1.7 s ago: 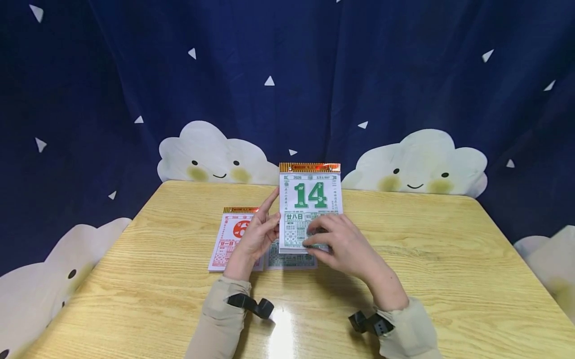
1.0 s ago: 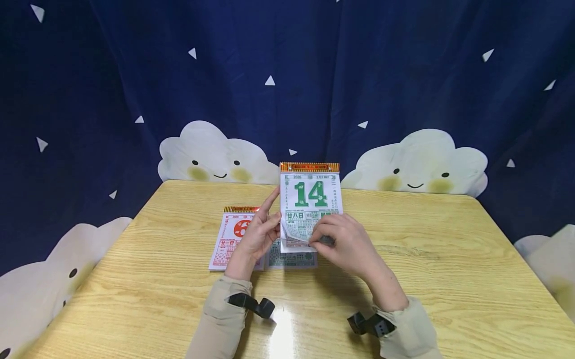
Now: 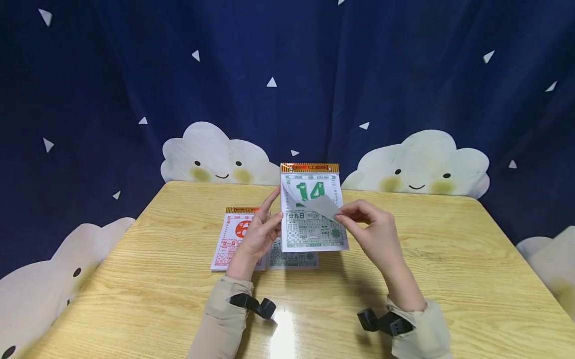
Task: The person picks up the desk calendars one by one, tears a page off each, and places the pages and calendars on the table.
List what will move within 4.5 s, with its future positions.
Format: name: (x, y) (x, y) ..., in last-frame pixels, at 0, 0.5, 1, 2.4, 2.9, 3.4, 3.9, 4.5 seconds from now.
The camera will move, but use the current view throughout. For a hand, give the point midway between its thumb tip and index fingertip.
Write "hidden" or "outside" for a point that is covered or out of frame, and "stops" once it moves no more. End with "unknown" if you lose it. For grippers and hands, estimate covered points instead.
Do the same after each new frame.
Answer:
green number 14 calendar page: (314, 202) (328, 192) (334, 189) (342, 180) (345, 180) (351, 179) (349, 179) (348, 175)
right hand: (339, 215) (355, 194) (362, 183) (374, 173) (379, 171) (383, 170) (379, 166) (379, 161)

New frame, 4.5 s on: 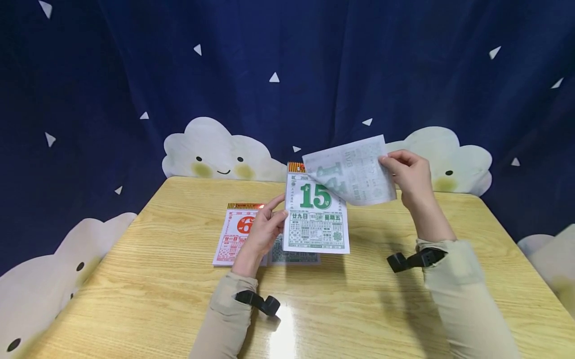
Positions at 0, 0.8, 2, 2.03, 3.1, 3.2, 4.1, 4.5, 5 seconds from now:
green-numbered tear-off calendar: (316, 207) (318, 208) (309, 204) (308, 203) (309, 206) (311, 207) (326, 223) (332, 228) (337, 231)
green number 14 calendar page: (351, 172) (356, 170) (373, 157) (375, 154) (402, 166) (403, 168) (407, 189) (409, 198) (411, 202)
left hand: (290, 202) (293, 203) (283, 199) (283, 199) (286, 204) (287, 205) (305, 216) (314, 219) (319, 221)
right hand: (382, 158) (382, 152) (410, 149) (412, 149) (440, 161) (440, 163) (443, 182) (442, 186) (439, 187)

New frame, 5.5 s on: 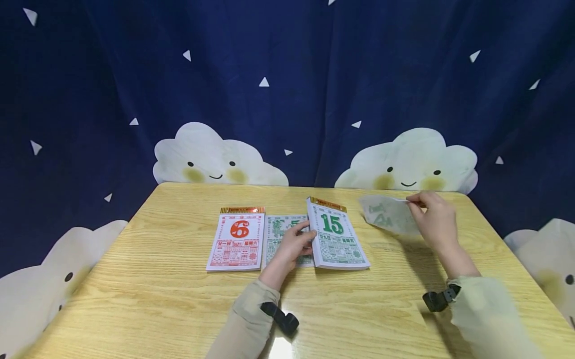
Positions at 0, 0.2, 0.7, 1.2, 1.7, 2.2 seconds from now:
green number 14 calendar page: (392, 214) (384, 222) (381, 230) (383, 232) (389, 236) (392, 240)
right hand: (411, 201) (405, 212) (400, 232) (394, 251) (391, 262) (387, 265)

